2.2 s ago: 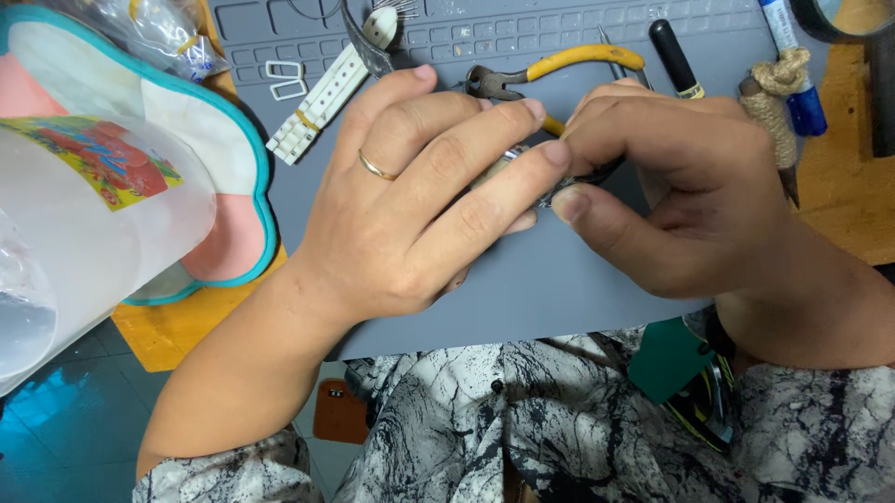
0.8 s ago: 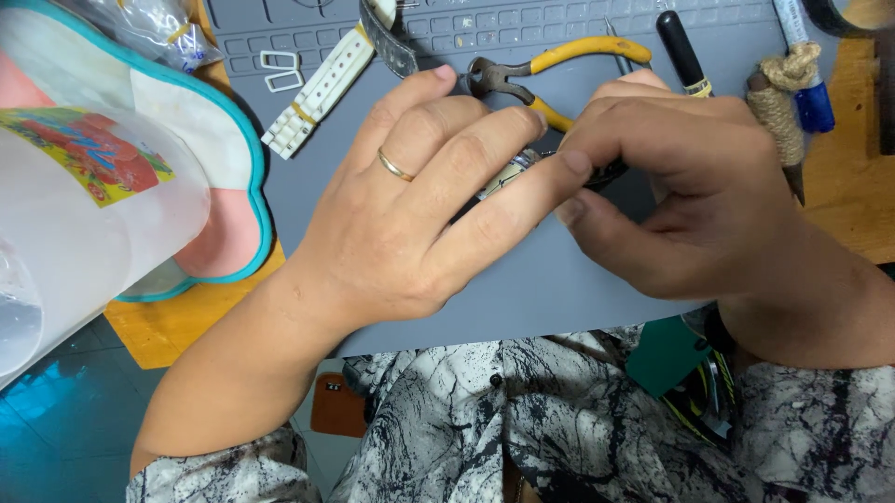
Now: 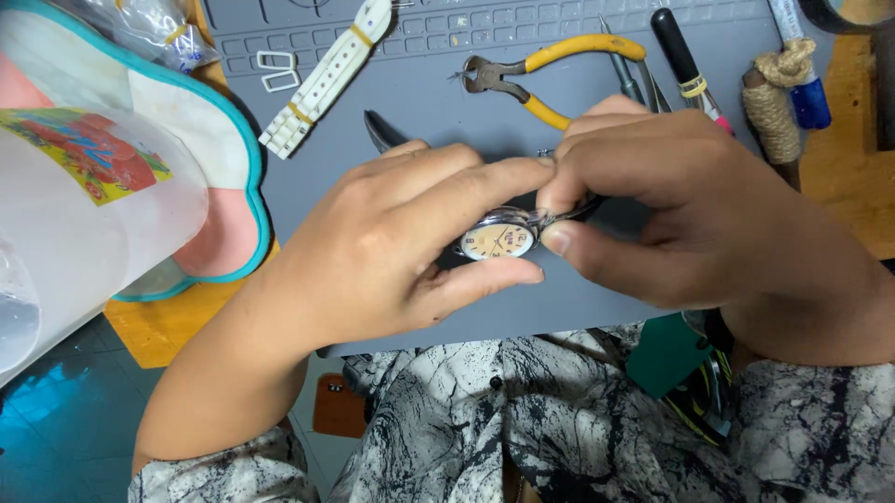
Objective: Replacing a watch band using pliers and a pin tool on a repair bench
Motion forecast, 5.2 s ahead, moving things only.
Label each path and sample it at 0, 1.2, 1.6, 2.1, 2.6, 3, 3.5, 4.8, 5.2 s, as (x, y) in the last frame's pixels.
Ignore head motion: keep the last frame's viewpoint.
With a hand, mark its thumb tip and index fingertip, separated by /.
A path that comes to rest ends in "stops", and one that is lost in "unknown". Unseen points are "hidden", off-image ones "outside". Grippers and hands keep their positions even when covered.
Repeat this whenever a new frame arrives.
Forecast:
silver watch with cream dial: (498, 236) (506, 244) (488, 244) (472, 253) (452, 238) (482, 245) (459, 233) (429, 245) (429, 244)
short black leather strap half: (576, 210) (559, 230) (566, 229) (538, 247) (568, 204) (582, 210) (570, 196) (517, 241) (517, 240)
black-handled pin tool: (625, 77) (625, 77) (625, 77) (625, 77) (625, 77) (653, 78) (764, 170) hidden hidden
left hand: (531, 273)/(543, 174) (534, 273)/(473, 247) (521, 273)/(497, 241) (511, 261)/(510, 256) (512, 238)/(490, 233) (529, 243)/(510, 236) (512, 231)/(495, 226) (492, 248)/(470, 248) (494, 245)/(469, 241)
right hand: (552, 225)/(564, 224) (547, 253)/(543, 259) (533, 263)/(540, 247) (547, 269)/(551, 271) (671, 51)/(691, 50) (626, 94)/(659, 69) (716, 98)/(679, 79) (579, 284)/(575, 267) (577, 287)/(568, 274)

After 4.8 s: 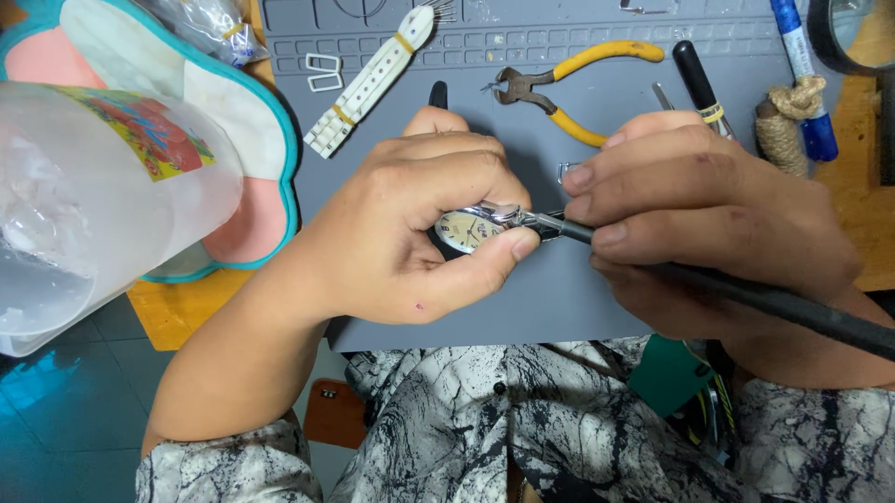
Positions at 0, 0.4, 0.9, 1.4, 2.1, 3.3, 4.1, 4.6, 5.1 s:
silver watch with cream dial: (470, 228) (469, 227) (474, 228) (475, 226) (471, 227) (457, 220) (473, 231) (490, 230) (490, 227)
short black leather strap half: (552, 228) (553, 227) (556, 230) (555, 226) (547, 226) (591, 212) (592, 222) (581, 215) (578, 211)
black-handled pin tool: (727, 286) (732, 293) (754, 303) (738, 300) (701, 292) hidden (658, 256) (645, 251) (632, 248)
left hand: (529, 234)/(508, 232) (531, 231)/(507, 226) (533, 234)/(514, 226) (533, 230)/(517, 225) (525, 227)/(507, 230) (520, 232)/(502, 229) (554, 283)/(524, 226) (502, 180)/(533, 178) (506, 175)/(536, 172)
right hand: (611, 269)/(606, 254) (609, 271)/(599, 261) (606, 271)/(597, 261) (605, 272)/(596, 262) (596, 277)/(590, 258) (680, 244)/(668, 218) (579, 254)/(599, 189) (558, 240)/(584, 184) (562, 234)/(581, 177)

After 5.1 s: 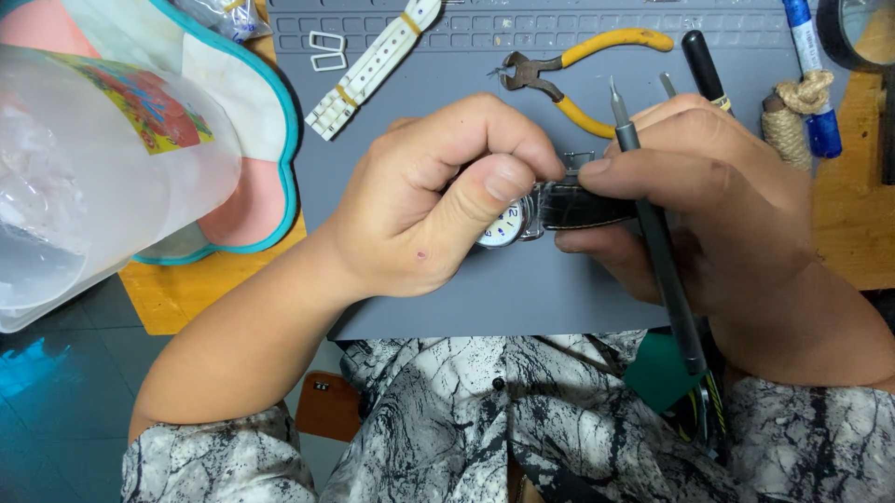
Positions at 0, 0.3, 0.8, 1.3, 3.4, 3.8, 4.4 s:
silver watch with cream dial: (502, 221) (501, 221) (500, 224) (497, 228) (875, 388) (821, 300) (545, 295)
short black leather strap half: (589, 207) (586, 209) (576, 213) (573, 215) hidden (871, 313) (632, 266)
black-handled pin tool: (656, 238) (650, 238) (642, 244) (637, 247) hidden outside (773, 376)
left hand: (521, 168)/(548, 167) (521, 167)/(545, 173) (522, 165)/(537, 188) (513, 169)/(529, 192) (893, 461)/outside (866, 384)/outside (618, 364)/(595, 247)
right hand: (572, 229)/(593, 173) (564, 233)/(584, 177) (557, 231)/(569, 186) (554, 236)/(569, 186) unknown

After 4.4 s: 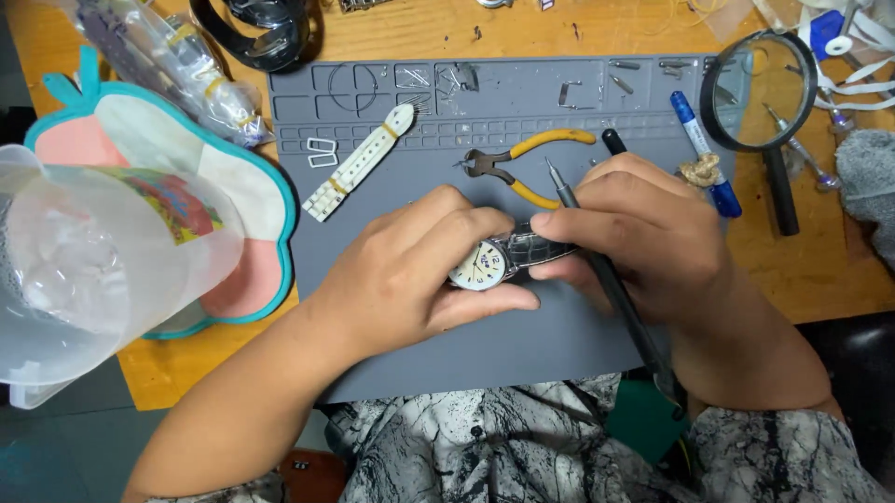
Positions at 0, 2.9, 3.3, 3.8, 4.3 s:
silver watch with cream dial: (478, 264) (453, 237) (416, 145) (411, 147) (458, 189)
short black leather strap half: (540, 246) (663, 122) stops
black-handled pin tool: (614, 289) (679, 5) (835, 125) (802, 130) (768, 136)
left hand: (532, 304)/(503, 229) (456, 263)/(475, 204) (425, 162)/(395, 132) (415, 164)/(387, 125) (451, 211)/(468, 131)
right hand: (546, 270)/(539, 221) (655, 27)/outside (825, 136)/(814, 117) (640, 132)/(654, 63) (553, 161)/(556, 123)

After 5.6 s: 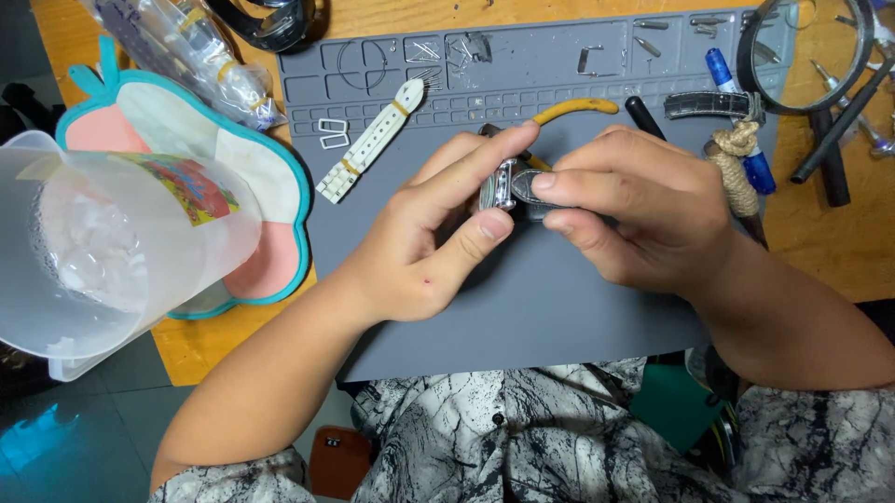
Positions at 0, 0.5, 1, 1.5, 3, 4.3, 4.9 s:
silver watch with cream dial: (501, 187) (498, 202) (495, 205) (498, 207) (513, 173) (532, 182) (518, 153)
left hand: (502, 218)/(526, 131) (504, 232)/(532, 157) (503, 232)/(533, 161) (508, 233)/(535, 164) (497, 203)/(514, 142) (509, 211)/(525, 160) (508, 210)/(508, 109)
right hand: (555, 210)/(542, 188) (550, 221)/(536, 204) (544, 219)/(535, 209) (543, 217)/(534, 207) (498, 243)/(528, 143) (511, 230)/(550, 164) (565, 168)/(570, 112)

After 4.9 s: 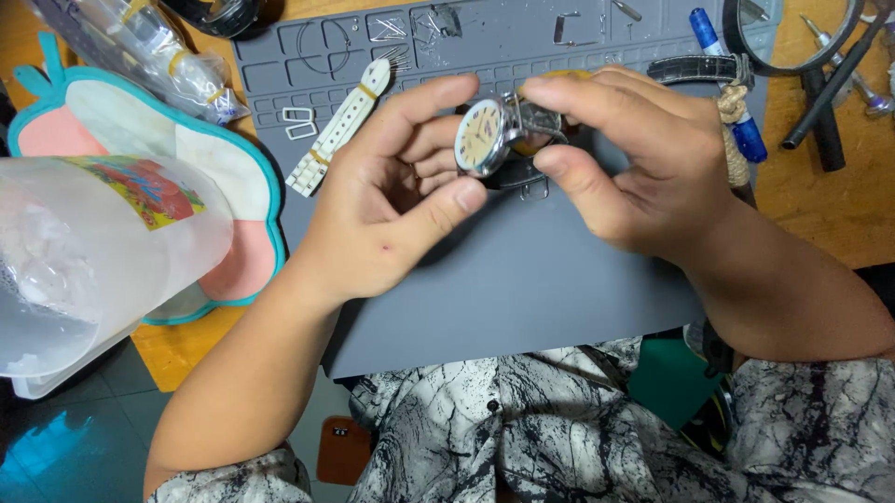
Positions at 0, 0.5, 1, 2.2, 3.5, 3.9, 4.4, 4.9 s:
silver watch with cream dial: (485, 137) (468, 168) (470, 171) (452, 182) (484, 205) (482, 201) stops
left hand: (478, 199)/(472, 89) (491, 197)/(496, 130) (493, 203)/(496, 137) (472, 175)/(469, 192) (492, 219)/(495, 198) (491, 207)/(495, 198) (485, 202)/(488, 202) (486, 193)/(489, 197)
right hand: (536, 150)/(538, 89) (508, 178)/(500, 141) (514, 185)/(509, 145) (504, 190)/(522, 182) (531, 199)/(537, 203) (527, 206)/(534, 209) (525, 208)/(533, 211) (523, 206)/(533, 200)

